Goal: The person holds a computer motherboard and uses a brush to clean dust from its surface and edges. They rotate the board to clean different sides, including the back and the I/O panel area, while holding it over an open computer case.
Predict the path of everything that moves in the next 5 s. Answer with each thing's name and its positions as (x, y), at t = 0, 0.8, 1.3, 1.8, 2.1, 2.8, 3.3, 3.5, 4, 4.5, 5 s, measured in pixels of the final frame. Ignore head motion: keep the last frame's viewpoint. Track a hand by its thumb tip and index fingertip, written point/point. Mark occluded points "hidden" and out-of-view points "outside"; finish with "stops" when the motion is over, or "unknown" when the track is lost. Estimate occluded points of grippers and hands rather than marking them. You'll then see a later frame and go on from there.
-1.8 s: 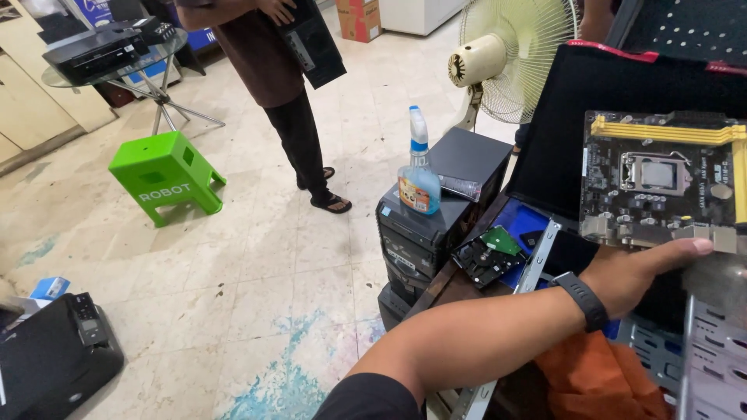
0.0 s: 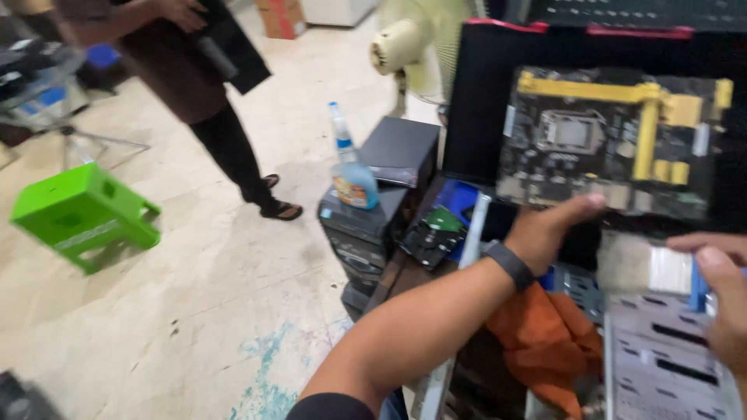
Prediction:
black and yellow motherboard: (613, 142) (659, 181) (619, 190) (638, 209) (673, 212) (654, 200) (624, 184) (614, 179) (620, 181) (612, 177) (627, 195)
blue-handled brush: (693, 278) outside outside outside outside outside outside outside outside outside (709, 270)
left hand: (596, 204)/(597, 196) (620, 175)/(644, 139) (574, 218)/(571, 212) (589, 249)/(609, 206) (624, 267)/(609, 267) (606, 246)/(625, 216) (582, 226)/(588, 195) (577, 221)/(558, 210) (581, 230)/(586, 198) (582, 223)/(595, 185) (595, 233)/(577, 228)
right hand: (709, 253)/(671, 250) outside outside outside outside outside outside outside outside outside/(744, 222) (676, 256)/(669, 231)

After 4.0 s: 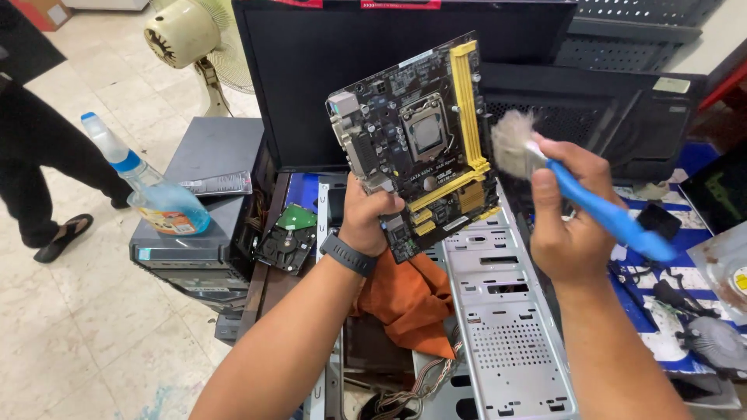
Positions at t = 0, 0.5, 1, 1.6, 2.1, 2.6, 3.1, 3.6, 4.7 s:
black and yellow motherboard: (417, 146) (407, 144) (425, 158) (421, 161) (412, 156) (414, 154) (412, 150) (414, 153) (415, 163)
blue-handled brush: (572, 187) (542, 186) (491, 210) (483, 220) (502, 202) (545, 192) (543, 202) (507, 211) (493, 218)
left hand: (399, 199)/(396, 167) (395, 194)/(396, 155) (410, 199)/(396, 198) (407, 193)/(402, 185) (413, 181)/(402, 179) (397, 187)/(396, 165) (394, 188)/(387, 181) (397, 179)/(389, 174) (402, 182)/(399, 180)
right hand: (542, 172)/(548, 147) (511, 177)/(504, 163) (468, 205)/(459, 184) (456, 225)/(448, 195) (476, 194)/(472, 182) (518, 178)/(515, 160) (509, 203)/(495, 196) (482, 207)/(471, 202) (472, 217)/(462, 200)

